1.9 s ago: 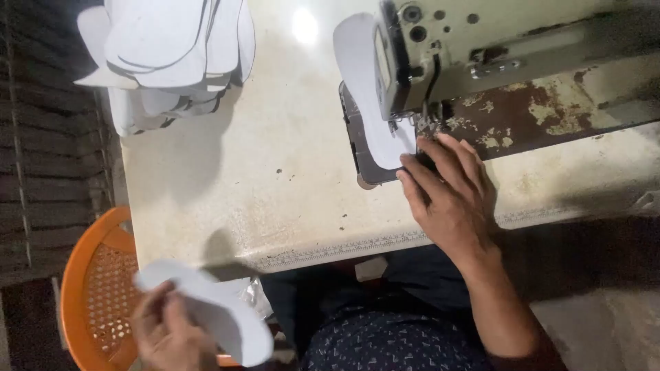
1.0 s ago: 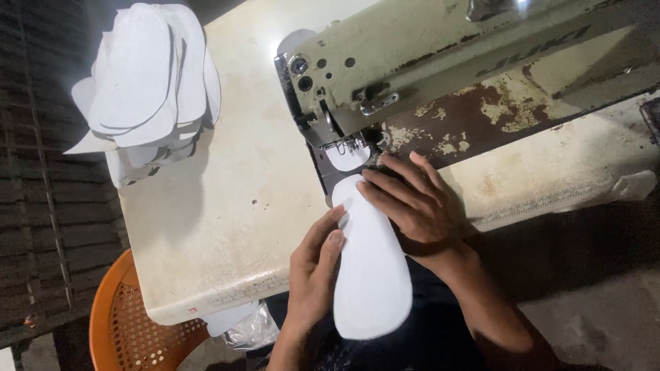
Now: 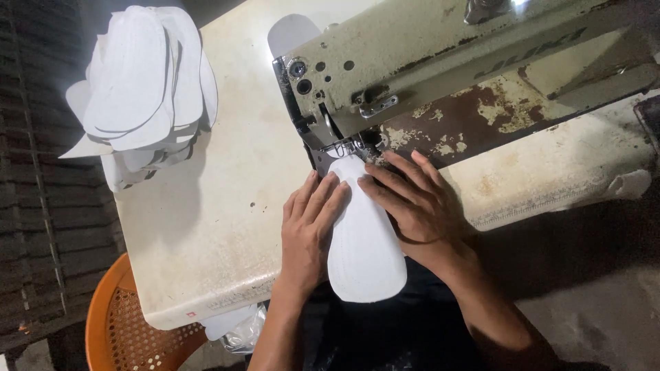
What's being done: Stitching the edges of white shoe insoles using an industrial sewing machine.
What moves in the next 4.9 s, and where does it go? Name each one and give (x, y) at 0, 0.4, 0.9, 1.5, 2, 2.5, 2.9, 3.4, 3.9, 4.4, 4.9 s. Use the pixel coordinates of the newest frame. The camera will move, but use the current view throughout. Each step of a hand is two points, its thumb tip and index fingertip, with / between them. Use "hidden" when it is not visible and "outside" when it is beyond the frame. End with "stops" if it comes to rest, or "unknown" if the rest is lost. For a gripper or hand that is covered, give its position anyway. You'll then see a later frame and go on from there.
white shoe insole: (292, 36) (292, 36) (292, 36) (250, 79) (67, 34) (114, 65) stops
white shoe insole: (362, 229) (362, 225) (357, 220) (353, 205) (352, 195) (344, 185) (343, 177) (345, 167) (345, 159) (344, 156) (341, 154)
left hand: (336, 209)/(350, 183) (336, 205)/(348, 179) (318, 151)/(327, 129) (259, 152)/(266, 128) (50, 136)/(59, 113) (358, 249)/(339, 187) (367, 248)/(345, 194) (365, 234)/(335, 177) (363, 224)/(335, 165) (358, 213)/(330, 154) (354, 200)/(331, 143)
right hand: (377, 207)/(355, 184) (371, 219)/(357, 186) (373, 216)/(356, 183) (375, 234)/(349, 208) (374, 216)/(353, 199) (382, 201)/(357, 197) (377, 187)/(371, 169) (375, 190)/(372, 167) (366, 207)/(370, 168) (367, 206)/(371, 166) (361, 197)/(368, 165)

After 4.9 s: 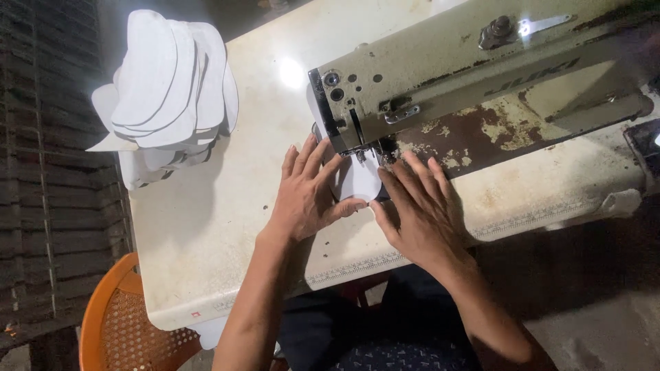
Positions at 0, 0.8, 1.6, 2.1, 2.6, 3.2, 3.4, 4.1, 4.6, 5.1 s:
white shoe insole: (354, 163) (347, 162) (326, 125) (309, 182) (369, 214) (370, 201) (367, 192) (365, 180) (362, 172) (361, 172)
left hand: (363, 207)/(343, 153) (358, 191)/(344, 135) (356, 175)/(342, 135) (354, 207)/(331, 165) (407, 282)/(382, 234) (404, 268)/(385, 221) (399, 259)/(373, 211) (391, 242)/(356, 191) (387, 232)/(349, 181) (379, 220)/(345, 168)
right hand: (372, 202)/(380, 173) (369, 204)/(371, 178) (367, 205)/(370, 178) (374, 206)/(377, 181) (388, 200)/(386, 174) stops

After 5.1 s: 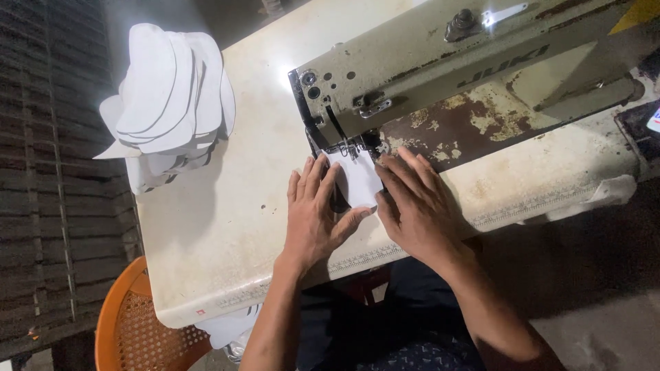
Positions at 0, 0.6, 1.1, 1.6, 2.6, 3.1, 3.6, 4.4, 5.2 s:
white shoe insole: (352, 167) (352, 164) (351, 162) (347, 159) (301, 181) (360, 203) (362, 196) (338, 177) (331, 158)
left hand: (371, 214)/(337, 165) (365, 201)/(335, 157) (360, 190)/(341, 147) (354, 178)/(339, 142) (361, 207)/(338, 173) (378, 243)/(392, 223) (388, 267)/(376, 234) (228, 283)/(194, 275) (242, 286)/(231, 281)
right hand: (380, 195)/(376, 172) (373, 197)/(375, 174) (371, 198)/(371, 173) (369, 197)/(366, 171) (372, 197)/(374, 174) (385, 196)/(378, 171) (380, 198)/(378, 174) (360, 234)/(365, 172) (357, 205)/(366, 172)

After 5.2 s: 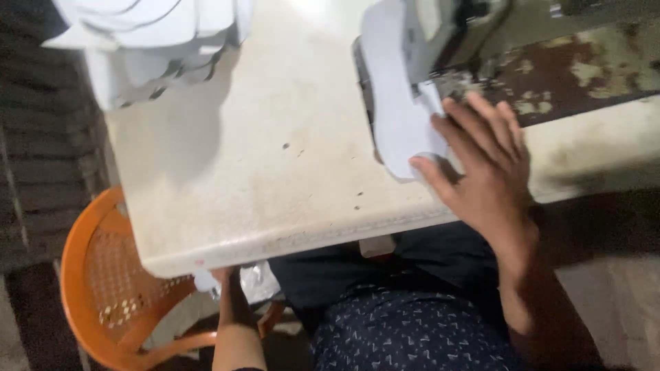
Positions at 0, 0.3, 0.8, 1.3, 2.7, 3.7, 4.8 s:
white shoe insole: (399, 93) (399, 82) (402, 68) (402, 57) (405, 75) (405, 75) outside
white shoe insole: hidden hidden (213, 275) (213, 272) (430, 220) (429, 178) (426, 166)
left hand: (237, 233)/(224, 226) (223, 260)/(217, 256) (227, 270)/(221, 281) (234, 262)/(241, 270) (392, 242)/(404, 220) (381, 151)/(408, 125) (251, 41)/outside
right hand: (414, 160)/(436, 118) (416, 154)/(434, 119) (421, 149)/(437, 118) (425, 147)/(443, 111) (449, 155)/(438, 143) (452, 170)/(433, 143) (450, 186)/(421, 154)

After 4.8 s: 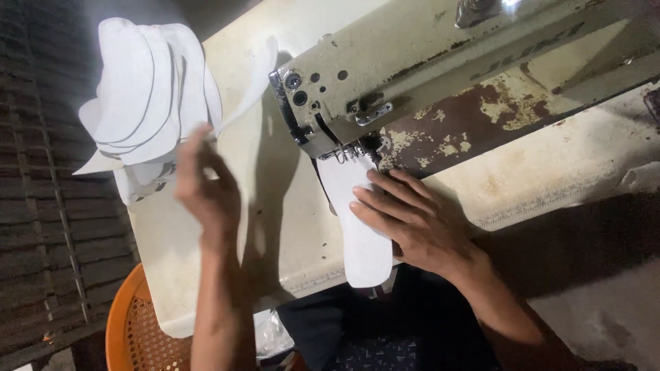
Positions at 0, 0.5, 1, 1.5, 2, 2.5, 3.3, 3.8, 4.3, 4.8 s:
white shoe insole: (247, 95) (140, 76) (148, 81) stops
white shoe insole: (359, 218) (359, 212) (363, 205) (359, 193) (356, 184) (359, 181) (354, 171) (352, 171) (347, 168) (345, 166)
left hand: (206, 149)/(204, 124) (99, 155)/(79, 122) (370, 239)/(347, 176) (375, 247)/(332, 178) (375, 248)/(335, 172) (360, 222)/(334, 166) (361, 224)/(333, 162) (353, 212)/(330, 150) (345, 200)/(327, 147) (348, 190)/(330, 132)
right hand: (391, 230)/(352, 210) (381, 243)/(360, 207) (383, 202)/(369, 185) (392, 196)/(375, 177) (383, 201)/(366, 184) (368, 228)/(362, 191) (358, 232)/(363, 175) (358, 218)/(372, 169) (365, 209)/(372, 178) (365, 207)/(370, 180)

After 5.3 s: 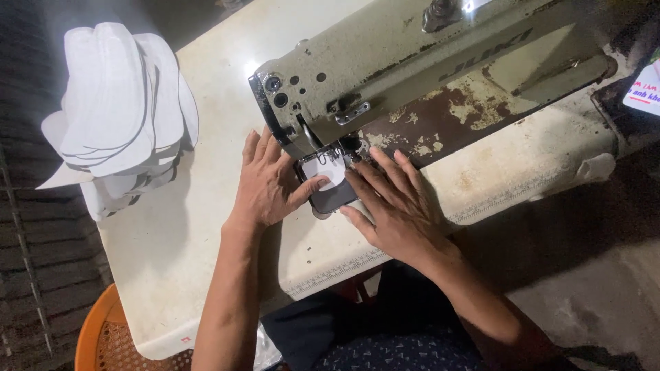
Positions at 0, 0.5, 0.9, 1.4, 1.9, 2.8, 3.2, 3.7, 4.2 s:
white shoe insole: (322, 167) (317, 164) (270, 137) (290, 193) (341, 216) (338, 198) (336, 187) (332, 180) (329, 174)
left hand: (326, 182)/(310, 132) (323, 173)/(309, 138) (322, 176)/(302, 148) (326, 223)/(304, 182) (373, 287)/(348, 236) (373, 257)/(351, 222) (364, 248)/(333, 203) (364, 237)/(326, 194) (352, 228)/(319, 184)
right hand: (343, 207)/(347, 175) (339, 208)/(344, 171) (340, 209)/(344, 172) (345, 210)/(347, 176) (355, 202)/(352, 178) (367, 198)/(355, 178) stops

